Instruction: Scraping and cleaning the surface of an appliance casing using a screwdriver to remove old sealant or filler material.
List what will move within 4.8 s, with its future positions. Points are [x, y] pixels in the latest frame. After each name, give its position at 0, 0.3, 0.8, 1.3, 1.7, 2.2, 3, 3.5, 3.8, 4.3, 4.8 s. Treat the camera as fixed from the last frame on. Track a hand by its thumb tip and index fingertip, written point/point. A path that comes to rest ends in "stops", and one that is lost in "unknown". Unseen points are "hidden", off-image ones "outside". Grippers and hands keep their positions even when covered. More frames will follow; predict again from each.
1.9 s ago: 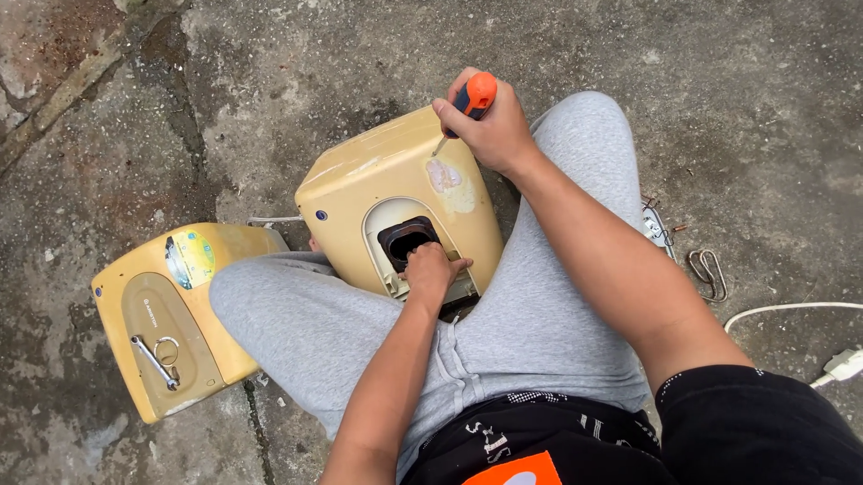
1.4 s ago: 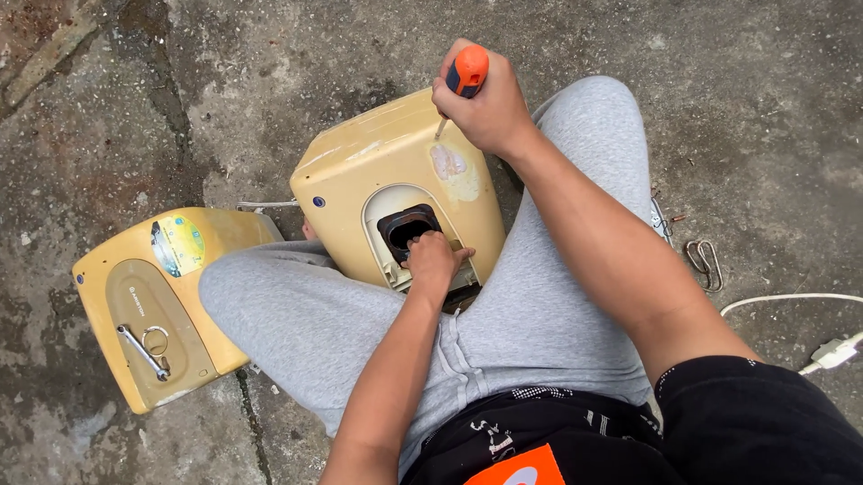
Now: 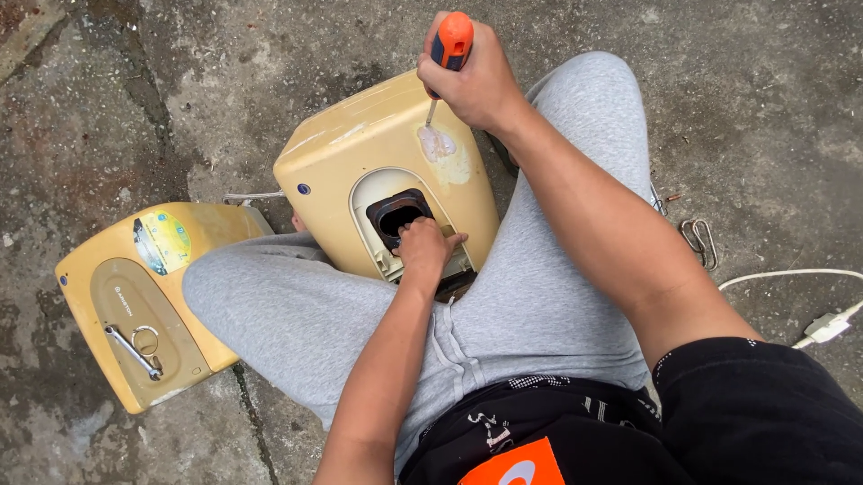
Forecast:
orange and blue screwdriver: [446, 57] [447, 52] [444, 50] [435, 69] [443, 76] [456, 89] [468, 218] [468, 234] [476, 196] [478, 185] [474, 207]
left hand: [465, 236]/[432, 238] [464, 237]/[432, 238] [466, 235]/[434, 237] [464, 237]/[432, 239] [467, 237]/[433, 236] [463, 231]/[427, 229] [461, 235]/[423, 237] [461, 231]/[423, 233] [460, 225]/[421, 227] stops
right hand: [424, 62]/[429, 58] [423, 62]/[429, 58] [421, 58]/[426, 56] [412, 75]/[419, 70] [421, 87]/[426, 84] [435, 105]/[434, 111] [457, 225]/[441, 212] [460, 241]/[444, 230] [466, 209]/[449, 197] [468, 196]/[453, 184] [466, 220]/[451, 208]

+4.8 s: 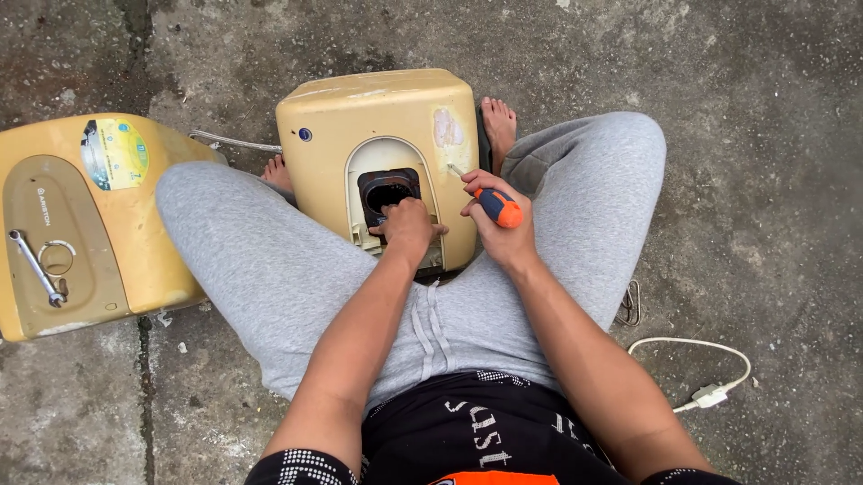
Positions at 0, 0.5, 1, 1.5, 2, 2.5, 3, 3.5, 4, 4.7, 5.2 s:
right hand: [475, 208]/[467, 192] [478, 199]/[468, 183] [477, 201]/[465, 184] [473, 210]/[464, 197] [465, 206]/[453, 194] [466, 209]/[457, 200] [466, 193]/[460, 187] [466, 197]/[462, 190] [462, 195]/[460, 190] [469, 193]/[465, 190] [461, 189]/[456, 185]

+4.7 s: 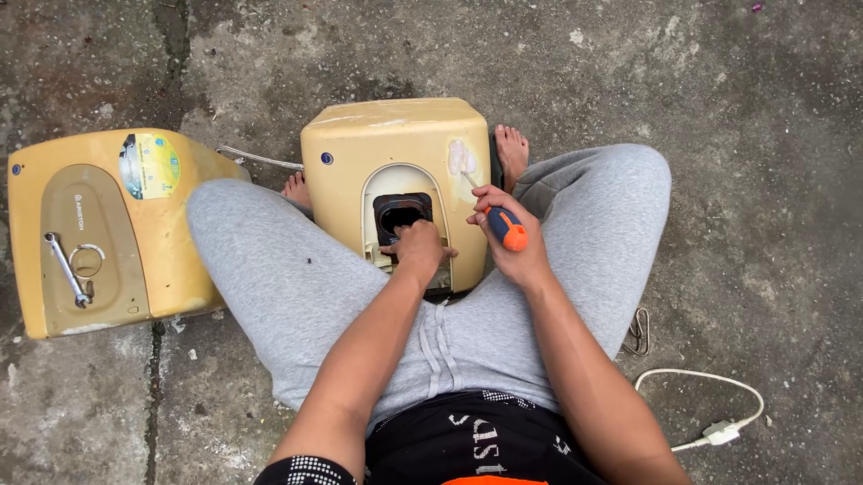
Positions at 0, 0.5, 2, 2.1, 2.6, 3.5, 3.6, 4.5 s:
right hand: [477, 211]/[473, 208] [469, 207]/[465, 204] [477, 207]/[473, 203] [477, 214]/[473, 209] [474, 207]/[470, 204] [463, 217]/[457, 215] [472, 221]/[466, 216] [479, 216]/[474, 213]

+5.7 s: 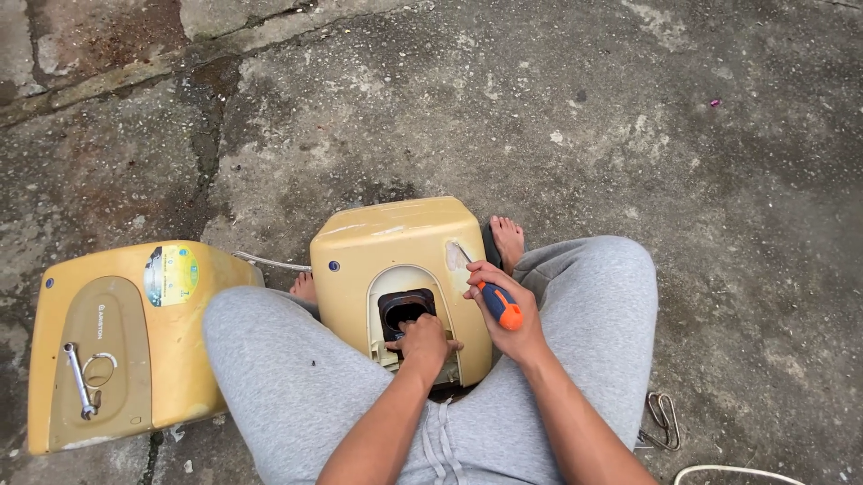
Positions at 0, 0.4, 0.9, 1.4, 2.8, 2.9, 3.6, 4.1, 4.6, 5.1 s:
orange and blue screwdriver: [491, 294] [492, 309] [486, 305] [506, 311] [565, 159] [572, 160] [578, 155] [516, 162] [504, 193] [479, 207]
yellow water heater casing with open cavity: [401, 287] [401, 291] [398, 287] [398, 288] [526, 215] [526, 215] [431, 245] [416, 234] [411, 225] [391, 233]
left hand: [461, 342]/[425, 331] [460, 342]/[425, 334] [461, 345]/[422, 332] [459, 346]/[419, 331] [422, 115]/[408, 111] [452, 159]/[450, 141] [372, 178]/[360, 182] [371, 191]/[357, 190] [342, 225]/[317, 212] [357, 287]/[318, 286]
right hand: [473, 292]/[469, 288] [474, 305]/[468, 301] [469, 306]/[463, 303] [488, 303]/[485, 297] [545, 162]/[563, 143] [553, 160]/[572, 140] [555, 153]/[573, 143] [501, 156]/[516, 158] [493, 205]/[503, 187] [478, 214]/[479, 203]

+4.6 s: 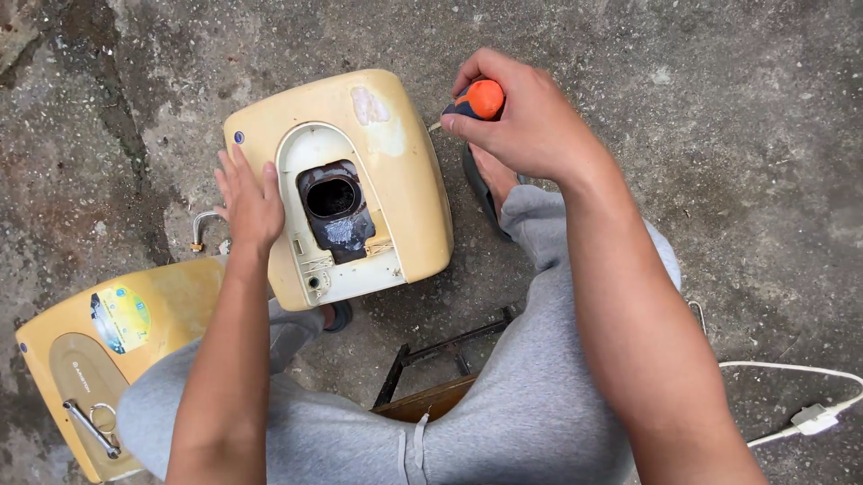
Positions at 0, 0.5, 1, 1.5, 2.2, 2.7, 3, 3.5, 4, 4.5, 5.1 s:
orange and blue screwdriver: [465, 108] [434, 132] [425, 143] [445, 180] [443, 179] [363, 172] [363, 181] [364, 187] [371, 185] [385, 185] [387, 188]
yellow water heater casing with open cavity: [340, 186] [306, 218] [270, 256] [297, 230] [317, 241] [217, 197] [169, 184] [159, 205] [153, 204] [162, 207] [171, 217]
left hand: [273, 171]/[239, 156] [318, 241]/[277, 243] [343, 244]/[300, 254] [336, 258]/[293, 254] [330, 270]/[292, 267] [288, 217]/[246, 217] [283, 215]/[238, 212] [280, 220]/[244, 218] [284, 222]/[244, 221] stops
right hand: [452, 131]/[463, 98] [434, 145]/[434, 123] [427, 158]/[426, 132] [450, 202]/[458, 170] [442, 189]/[448, 184] [357, 177]/[359, 157] [350, 189]/[360, 166] [348, 189]/[361, 165] [359, 189]/[366, 169] [369, 188]/[373, 165] [366, 192]/[371, 173]

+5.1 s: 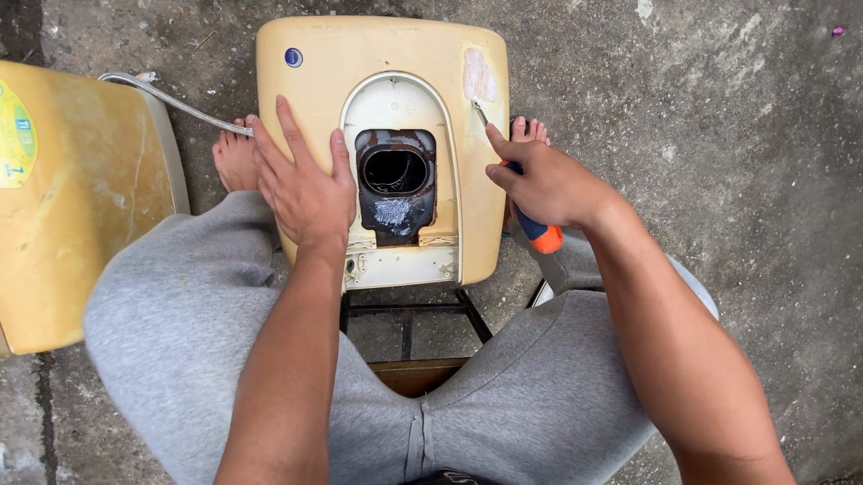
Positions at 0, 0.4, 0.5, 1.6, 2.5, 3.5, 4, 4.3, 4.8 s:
orange and blue screwdriver: [515, 175] [514, 173] [524, 165] [577, 128] [540, 166] [533, 159] [521, 155] [506, 73] [554, 167]
yellow water heater casing with open cavity: [386, 151] [401, 153] [410, 147] [412, 159] [401, 140] [401, 143] [394, 148] [401, 145] [402, 140]
left hand: [338, 132]/[280, 100] [347, 128]/[291, 113] [346, 129]/[291, 116] [373, 122]/[307, 93] [361, 121]/[299, 87] [368, 123]/[299, 91] [367, 126]/[299, 93] [367, 127]/[298, 91] [369, 117]/[310, 68]
right hand: [498, 170]/[491, 140] [496, 171]/[500, 167] [504, 163]/[508, 137] [562, 143]/[577, 84] [547, 190]/[550, 174] [538, 179]/[542, 161] [522, 169]/[528, 142] [507, 92]/[517, 61] [560, 191]/[560, 155]

